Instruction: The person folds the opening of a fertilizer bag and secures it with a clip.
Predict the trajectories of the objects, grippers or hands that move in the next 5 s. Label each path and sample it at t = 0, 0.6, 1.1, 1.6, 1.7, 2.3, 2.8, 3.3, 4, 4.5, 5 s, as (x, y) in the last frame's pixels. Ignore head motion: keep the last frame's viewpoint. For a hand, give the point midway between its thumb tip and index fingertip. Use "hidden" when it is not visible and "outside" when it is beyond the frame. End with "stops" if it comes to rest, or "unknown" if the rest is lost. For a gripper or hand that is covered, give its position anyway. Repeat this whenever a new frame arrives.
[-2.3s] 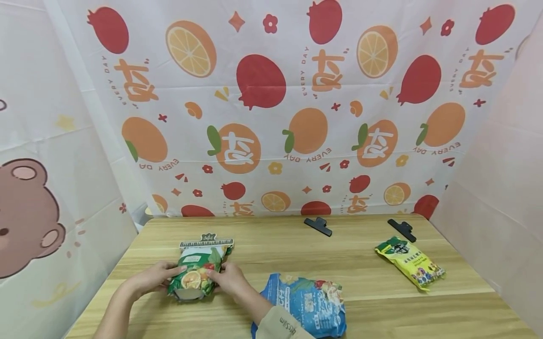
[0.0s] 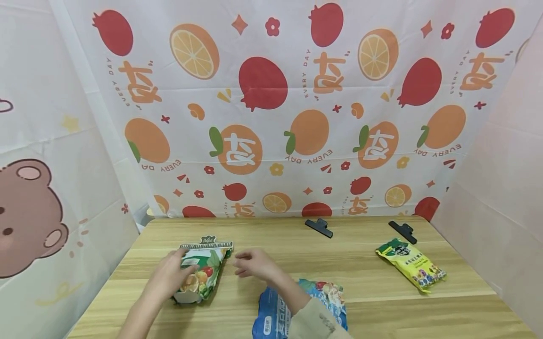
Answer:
blue fertilizer bag: (302, 307) (302, 307) (302, 308) (303, 307) (302, 304) (301, 300) (302, 299) (302, 299) (304, 295) (305, 293) (304, 288)
left hand: (179, 260) (255, 325) unknown
right hand: (219, 260) (272, 258) (288, 281) (292, 285) (294, 283) (298, 280) (298, 279) (300, 280) (304, 277) (304, 274) (307, 272)

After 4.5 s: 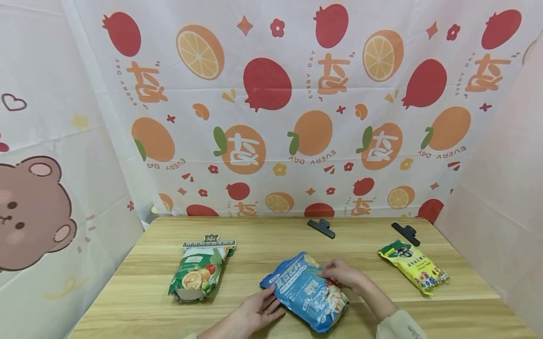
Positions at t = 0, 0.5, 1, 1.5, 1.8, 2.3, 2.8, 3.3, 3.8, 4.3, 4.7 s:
blue fertilizer bag: (306, 292) (305, 287) (303, 286) (302, 283) (301, 280) (300, 271) (300, 263) stops
left hand: (261, 287) (260, 278) (257, 274) (259, 265) (260, 258) (261, 248) (260, 240) (258, 236) (259, 244) (270, 262) (270, 265)
right hand: (305, 273) (309, 271) (307, 270) (308, 269) (309, 267) (307, 263) (307, 256) (303, 255) (302, 254) (301, 264) (298, 264)

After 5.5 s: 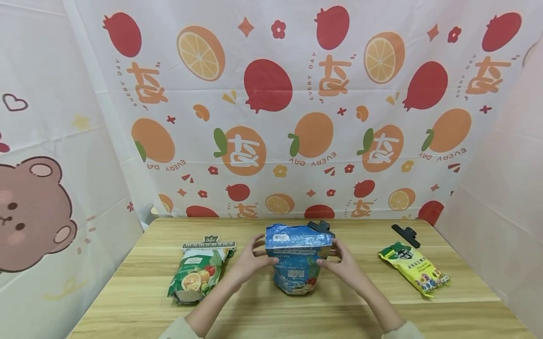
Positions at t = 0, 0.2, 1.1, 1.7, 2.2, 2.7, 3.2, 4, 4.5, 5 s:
blue fertilizer bag: (297, 262) (298, 262) (297, 268) stops
left hand: (257, 247) (256, 238) (273, 250) (271, 247) (280, 251) (282, 257) (281, 257) (279, 266) (278, 263) (269, 261)
right hand: (308, 250) (313, 241) (306, 248) (306, 245) (293, 250) (290, 255) (290, 256) (289, 264) (291, 260) (300, 259)

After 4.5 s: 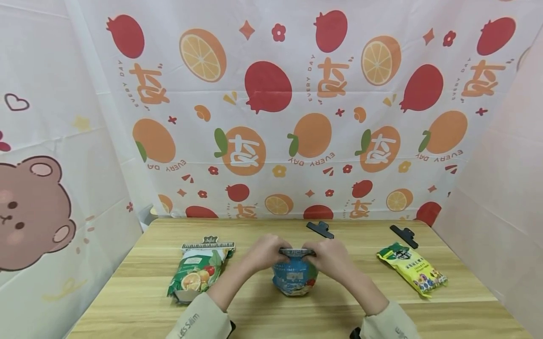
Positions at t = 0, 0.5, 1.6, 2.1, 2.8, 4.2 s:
left hand: (277, 262) (269, 260) (270, 258) (281, 255) (281, 254) (281, 250)
right hand: (290, 259) (299, 258) (297, 249) (285, 253) stops

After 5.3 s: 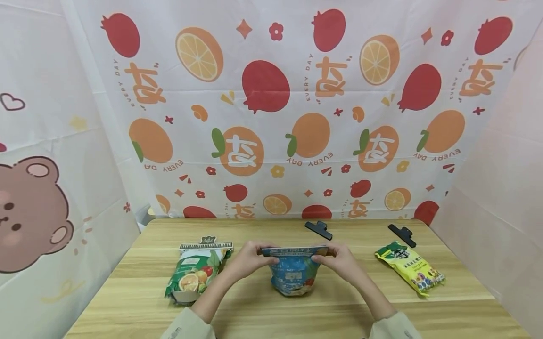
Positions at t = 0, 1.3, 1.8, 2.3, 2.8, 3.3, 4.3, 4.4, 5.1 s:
left hand: (267, 257) (270, 260) (278, 260) (281, 261) (280, 260) (272, 259) (264, 255) stops
right hand: (298, 256) (293, 256) (286, 257) (285, 258) (285, 256) (292, 257) (307, 249) (311, 244) (313, 216)

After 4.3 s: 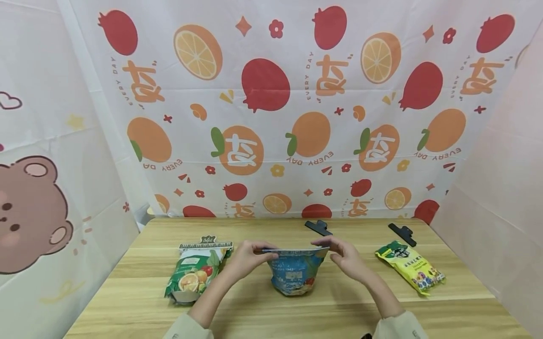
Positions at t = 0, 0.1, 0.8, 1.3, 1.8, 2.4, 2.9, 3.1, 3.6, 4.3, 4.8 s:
black plastic clip: (319, 228) (319, 228) (319, 228) (319, 229) (320, 231) (323, 234) (324, 235) (325, 237) (318, 225) (310, 212) (307, 218)
right hand: (307, 249) (312, 244) (313, 216) (315, 231) (318, 239) (314, 232) (313, 230) (310, 231) (306, 219) (303, 207) (302, 212)

